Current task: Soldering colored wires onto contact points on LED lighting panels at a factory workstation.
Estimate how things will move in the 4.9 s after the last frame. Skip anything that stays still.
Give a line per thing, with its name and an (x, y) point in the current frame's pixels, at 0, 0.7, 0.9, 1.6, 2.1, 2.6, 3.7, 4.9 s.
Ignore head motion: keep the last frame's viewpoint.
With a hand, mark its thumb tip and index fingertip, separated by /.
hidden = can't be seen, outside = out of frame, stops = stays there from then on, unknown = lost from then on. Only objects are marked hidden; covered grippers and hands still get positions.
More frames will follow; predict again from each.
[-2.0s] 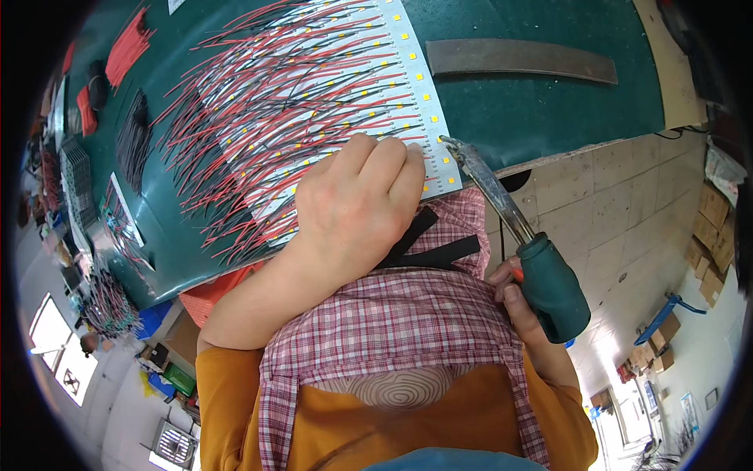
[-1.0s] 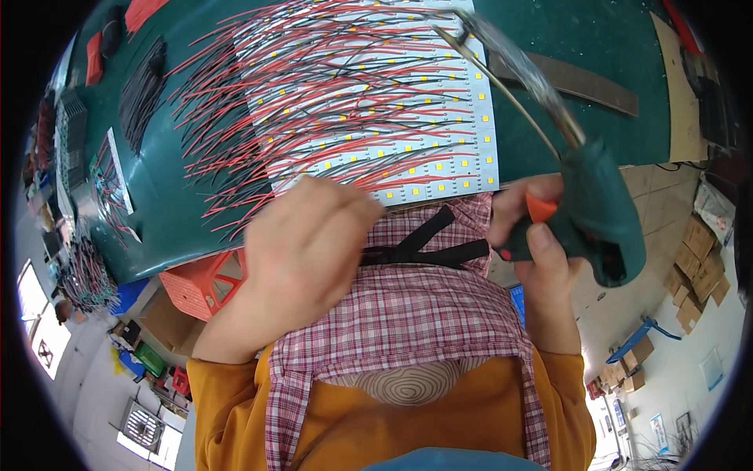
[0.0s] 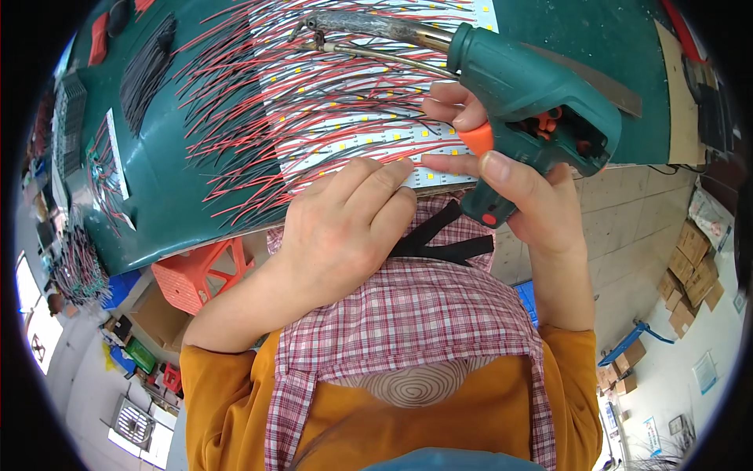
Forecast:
green soldering gun: (506, 82) (568, 139) (568, 228) (533, 102) (565, 225) (529, 256) (585, 147) (432, 23)
left hand: (385, 211)/(402, 191) (374, 149)/(384, 141) (388, 148)/(389, 141) (397, 167)/(392, 162) (391, 150)/(386, 138) (388, 147)/(385, 138) (298, 216)/(313, 192) (329, 197)/(338, 157)
right hand: (489, 163)/(460, 117) (528, 205)/(508, 150) (526, 276)/(518, 226) (500, 175)/(474, 116) (526, 276)/(508, 229) (484, 288)/(490, 264) (542, 220)/(524, 163) (418, 114)/(379, 80)

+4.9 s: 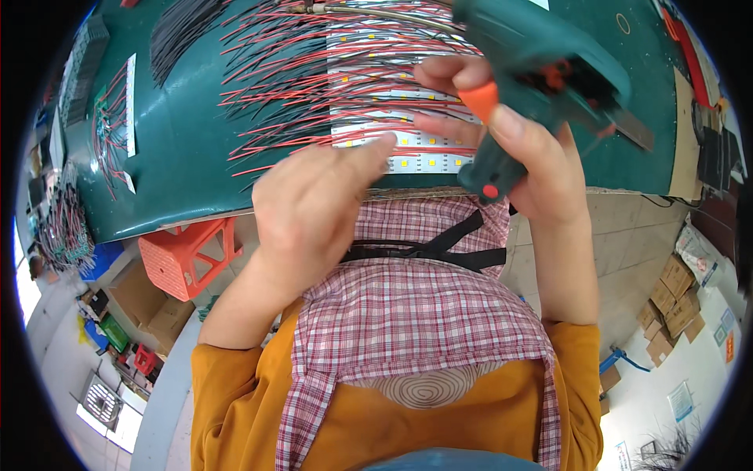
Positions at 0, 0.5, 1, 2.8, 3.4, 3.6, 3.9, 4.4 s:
green soldering gun: (518, 41) (580, 186) (535, 127) (534, 262) (537, 267) (530, 273) (522, 275) (539, 265)
left hand: (369, 184)/(395, 143) (396, 161)/(401, 149) (389, 170)/(398, 155) (384, 178)/(399, 157) (401, 163)/(420, 151) (404, 164)/(424, 153) (405, 169)/(428, 157) (403, 178)/(420, 159)
right hand: (496, 116)/(451, 78) (543, 244)/(521, 189) (514, 196)/(484, 149) (492, 289)/(493, 278) (492, 292)/(494, 273) (489, 292)/(493, 276) (488, 288)/(491, 280) (498, 286)/(499, 273)

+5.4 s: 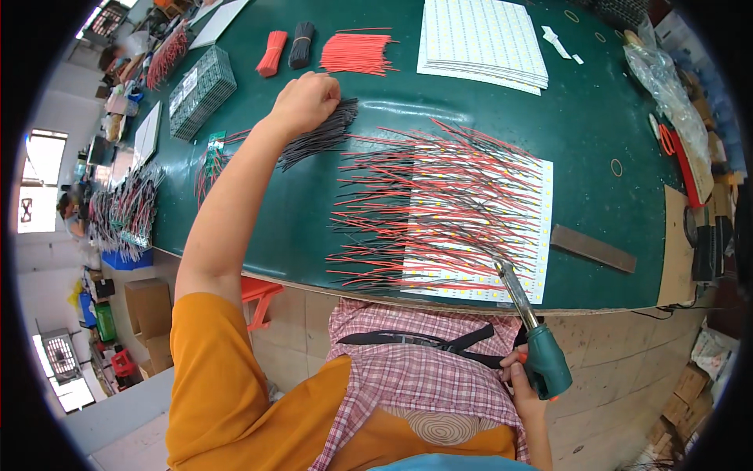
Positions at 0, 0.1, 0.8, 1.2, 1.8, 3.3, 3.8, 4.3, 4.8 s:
green soldering gun: (541, 344) (542, 345) (538, 345) (540, 348) (542, 365) (525, 381) (523, 384) (525, 379) (531, 380)
short black wire: hidden hidden (336, 91) (332, 75) (491, 250) (469, 277) (468, 276) (469, 277) hidden
left hand: (332, 104)/(331, 98) (330, 104)/(329, 99) (326, 97)/(325, 92) (319, 70)/(319, 66) (441, 244)/(469, 236) (458, 291)/(475, 281) stops
right hand: (511, 364)/(516, 350) (510, 365)/(516, 349) (506, 365)/(512, 348) (504, 365)/(511, 349) (508, 382)/(513, 367) (501, 388)/(507, 379) (499, 391)/(508, 382) (500, 388)/(509, 376) (499, 389)/(511, 375)

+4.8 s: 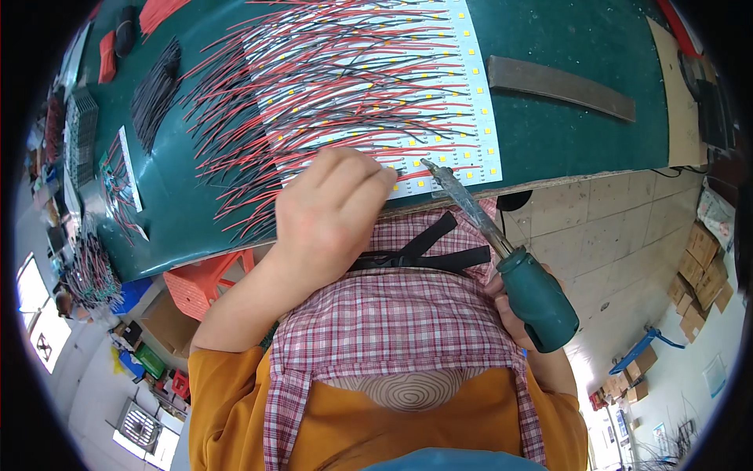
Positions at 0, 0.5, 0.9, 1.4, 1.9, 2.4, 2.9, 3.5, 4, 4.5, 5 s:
left hand: (370, 188)/(388, 172) (393, 179)/(414, 167) (393, 181)/(414, 166) (395, 182)/(414, 166) (393, 182)/(413, 166) (396, 189)/(411, 167) (399, 186)/(412, 166) (393, 191)/(409, 168) (387, 182)/(406, 169) (390, 196)/(401, 179) (400, 206)/(413, 192)
right hand: (486, 292)/(498, 270) (486, 297)/(494, 288) (489, 292)/(494, 289) (488, 297)/(493, 284) (489, 287)/(492, 280) (492, 291)/(495, 282) (490, 290)/(490, 280) (686, 95)/(686, 88) (708, 121)/(704, 120) unknown

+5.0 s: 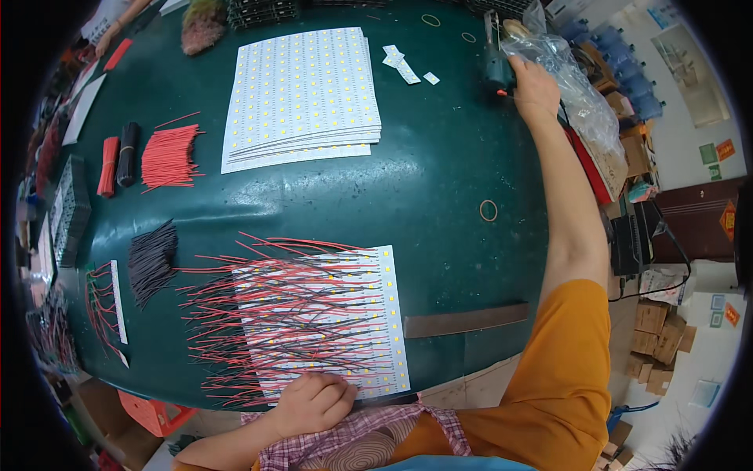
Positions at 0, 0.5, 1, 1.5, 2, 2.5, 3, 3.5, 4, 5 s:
green soldering gun: (497, 64) (566, 251) (483, 406) (460, 429) (456, 436) (456, 435) (465, 434) (462, 436) (462, 435) (469, 430)
left hand: (343, 397)/(352, 390) (339, 397)/(350, 382) (315, 390)/(327, 384) (355, 388)/(367, 379) (355, 391)/(366, 378) (354, 391)/(365, 378) (350, 389)/(366, 380) (368, 385)/(380, 378) (365, 382)/(378, 377) (370, 379)/(381, 376)
right hand: (521, 79)/(510, 61) (534, 277)/(547, 252) (446, 434)/(449, 401) (424, 449)/(428, 437) (428, 445)/(432, 444) (429, 448)/(433, 445) (429, 447)/(435, 443) (436, 444)/(437, 444) (435, 444)/(436, 444) (430, 448)/(431, 442)

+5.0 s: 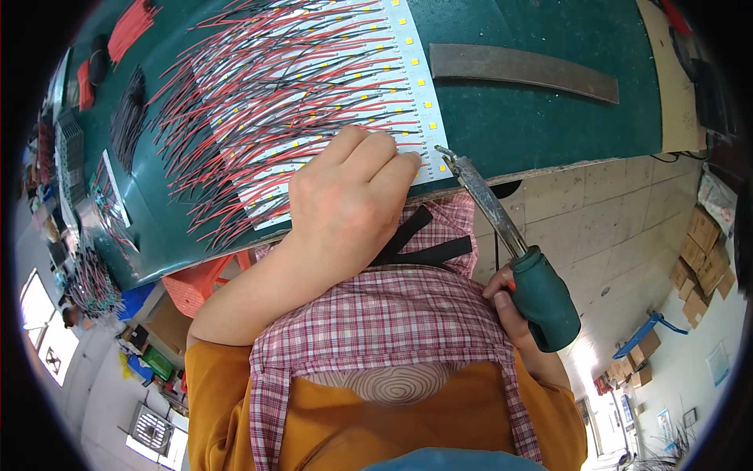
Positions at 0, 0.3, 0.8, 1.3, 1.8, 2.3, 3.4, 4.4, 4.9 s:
green soldering gun: (535, 273) (530, 275) (540, 269) (581, 239) (547, 132) (552, 114) (552, 108) (491, 256) (490, 255)
white LED panel with red and black wires: (320, 99) (320, 99) (320, 99) (320, 99) (322, 92) (320, 76) (315, 96) stops
short black wire: hidden hidden hidden hidden hidden hidden (163, 160) (306, 180) (305, 180)
left hand: (397, 170)/(411, 161) (402, 171)/(415, 158) (390, 172)/(405, 158) (426, 183)/(426, 166) (327, 213)/(310, 161) (132, 94)/(131, 78) (136, 187)/(137, 180) (301, 208)/(309, 184) (299, 207)/(309, 185)
right hand: (483, 294)/(486, 285) (478, 296)/(482, 285) (491, 293)/(490, 282) (529, 267)/(544, 239) (493, 196)/(495, 148) (499, 171)/(500, 123) (497, 176)/(497, 128) (450, 282)/(457, 262) (447, 282)/(454, 263)

